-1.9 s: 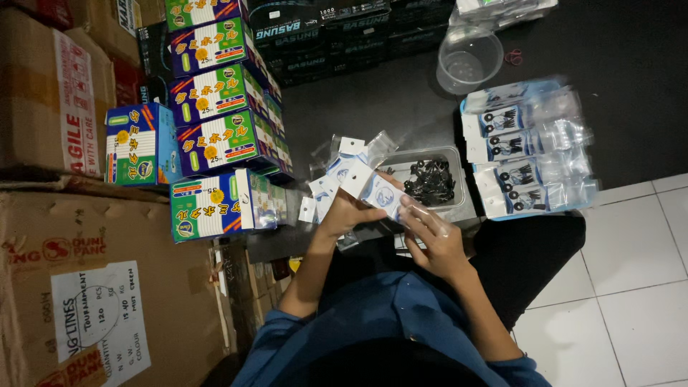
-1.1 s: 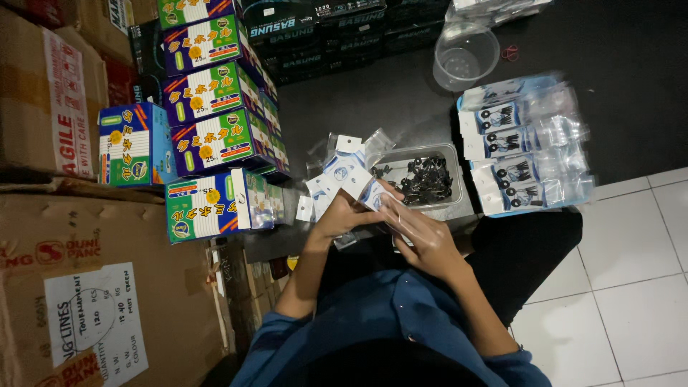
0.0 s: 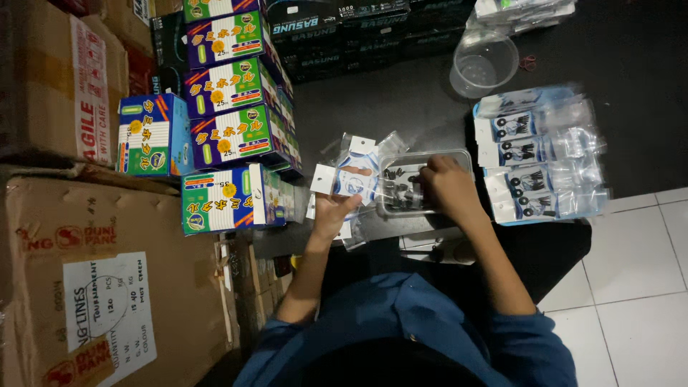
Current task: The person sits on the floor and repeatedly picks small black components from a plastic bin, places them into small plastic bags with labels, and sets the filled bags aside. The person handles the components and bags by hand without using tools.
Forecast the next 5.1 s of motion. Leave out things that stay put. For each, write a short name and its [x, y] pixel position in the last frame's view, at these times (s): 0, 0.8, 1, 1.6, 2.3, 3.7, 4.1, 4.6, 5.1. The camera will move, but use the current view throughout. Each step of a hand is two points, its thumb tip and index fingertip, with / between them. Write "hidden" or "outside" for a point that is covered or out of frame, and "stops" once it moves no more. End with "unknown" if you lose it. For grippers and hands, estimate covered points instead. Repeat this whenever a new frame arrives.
clear plastic bag with blue-white label: [363, 187] [383, 194] [398, 206] [408, 210] [413, 206] [413, 206] [417, 206] [418, 207] [403, 202]
left hand: [366, 197]/[355, 169] [386, 207]/[376, 171] [394, 222]/[390, 182] [409, 228]/[407, 193] [411, 209]/[409, 188] [414, 211]/[398, 171] [419, 202]/[422, 203] [405, 197]/[415, 209] [383, 193]/[393, 206]
right hand: [429, 179]/[424, 180] [439, 218]/[440, 213] [441, 220]/[461, 212] [435, 220]/[462, 212] [425, 218]/[455, 209] [424, 219]/[431, 195] [422, 224]/[427, 197] [423, 223]/[434, 191] [414, 224]/[423, 191]

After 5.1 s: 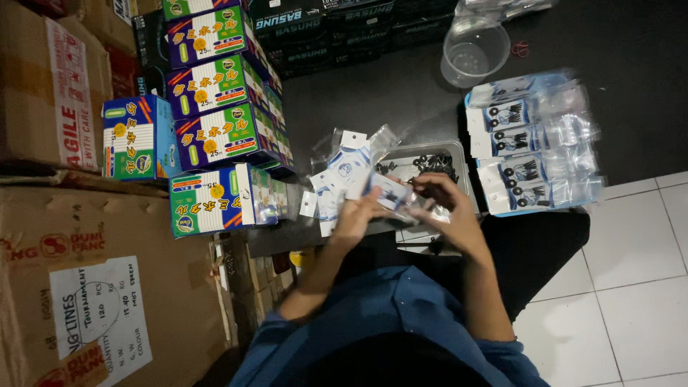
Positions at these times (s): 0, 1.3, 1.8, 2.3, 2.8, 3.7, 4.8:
clear plastic bag with blue-white label: [397, 197] [349, 176] [358, 177] [384, 180] [382, 177] [390, 188] [401, 193]
left hand: [376, 188]/[386, 201] [328, 168]/[346, 171] [337, 171]/[352, 165] [362, 182]/[371, 168] [368, 184]/[368, 170] [388, 193]/[373, 173] [401, 197]/[390, 182]
right hand: [407, 218]/[416, 184] [403, 180]/[403, 175] [431, 178]/[433, 173] [429, 179]/[430, 177] [434, 183]/[433, 182] [414, 202]/[417, 190] [416, 197]/[421, 194]

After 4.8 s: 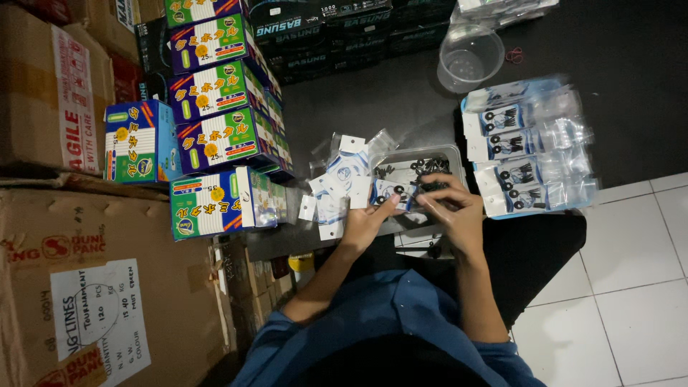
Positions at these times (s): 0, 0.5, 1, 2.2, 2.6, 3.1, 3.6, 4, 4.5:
clear plastic bag with blue-white label: [400, 197] [399, 200] [405, 209] [362, 193] [342, 186] [349, 182] [357, 182] [381, 181] [409, 186]
left hand: [400, 201]/[389, 186] [398, 204]/[389, 187] [404, 216]/[401, 215] [350, 186]/[345, 189] [322, 182]/[337, 182] [329, 179]/[344, 181] [345, 184]/[345, 177] [366, 192]/[362, 179] [397, 192]/[374, 196]
right hand: [415, 200]/[420, 197] [417, 208]/[423, 191] [418, 210]/[421, 205] [415, 195]/[415, 190] [387, 195]/[395, 190] [407, 192]/[400, 176] [413, 186]/[413, 170] [405, 198]/[406, 168] [425, 187]/[447, 159]

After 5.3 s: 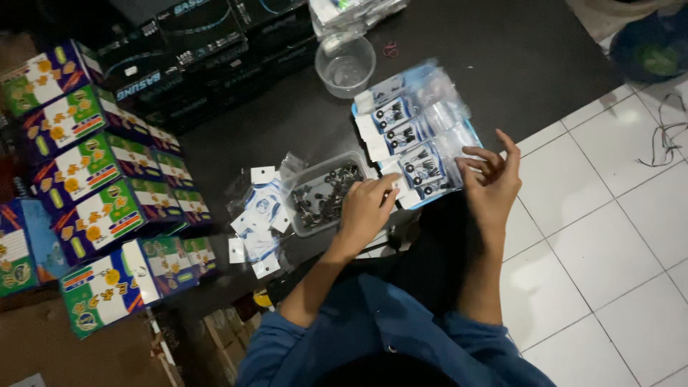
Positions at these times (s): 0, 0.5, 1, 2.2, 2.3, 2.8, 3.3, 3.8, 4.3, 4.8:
clear plastic bag with blue-white label: [430, 172] [437, 167] [432, 164] [419, 160] stops
clear plastic bag with blue-white label: hidden hidden hidden hidden hidden [240, 228] [257, 230] [280, 230] [281, 212] [280, 232]
left hand: [398, 190]/[399, 176] [405, 182]/[404, 170] [413, 190]/[409, 169] [252, 242]/[246, 227] [266, 240]/[251, 218] [261, 232]/[262, 229] [237, 234]/[235, 227] [254, 231]/[252, 224] [286, 237]/[277, 205] [286, 242]/[274, 207]
right hand: [457, 162]/[500, 130] [459, 146]/[487, 115] [435, 181]/[425, 167] [372, 208]/[362, 203] [359, 216]/[352, 212] [335, 223]/[324, 219] [287, 250]/[293, 216] [301, 242]/[304, 239] [298, 243]/[289, 242] [297, 246]/[290, 251]

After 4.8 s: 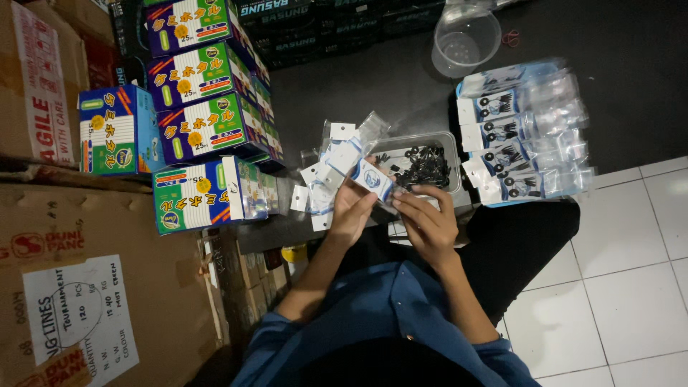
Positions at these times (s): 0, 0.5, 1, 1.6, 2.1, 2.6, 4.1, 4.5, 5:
clear plastic bag with blue-white label: [378, 185] [371, 185] [368, 189] [370, 190] [376, 195] [396, 193] [375, 122] [374, 116] [377, 116]
left hand: [378, 197]/[370, 160] [353, 184]/[354, 160] [359, 181]/[363, 158] [355, 179]/[366, 171] [359, 179]/[372, 175] [384, 178]/[397, 171] [370, 130]/[375, 107] [368, 123]/[375, 101] [367, 121]/[376, 101]
right hand: [397, 202]/[391, 205] [398, 209]/[397, 211] [396, 211]/[395, 213] [396, 201]/[423, 186] [387, 210]/[395, 192] [405, 198]/[411, 193] [392, 162]/[404, 156] [392, 152]/[396, 143] [403, 156]/[406, 143]

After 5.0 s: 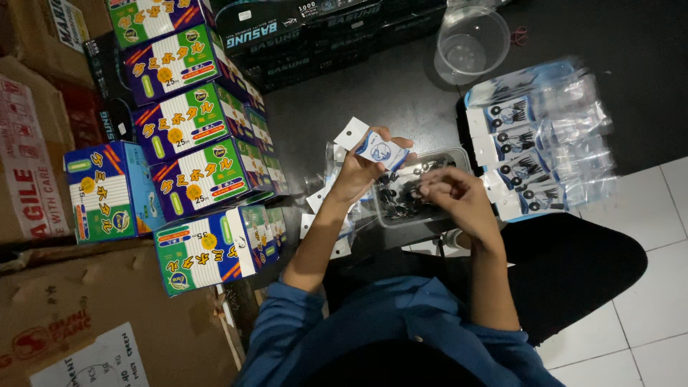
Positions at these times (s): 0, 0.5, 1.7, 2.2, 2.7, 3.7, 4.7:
clear plastic bag with blue-white label: [390, 157] [393, 158] [408, 175] [416, 177] [418, 180] [419, 181] [399, 160]
small black ring components: [426, 189] [434, 184] [433, 186] [410, 181] [411, 184] [401, 184] hidden
left hand: [382, 166]/[387, 138] [388, 171]/[390, 141] [416, 197]/[408, 159] [424, 201]/[417, 166] [433, 204]/[428, 168] [431, 199]/[426, 172] [399, 154]/[396, 142]
right hand: [420, 192]/[422, 177] [436, 183]/[458, 175] [444, 194]/[457, 189] [428, 196]/[439, 189] [429, 195]/[460, 181] [424, 192]/[439, 176] [407, 194]/[409, 186]

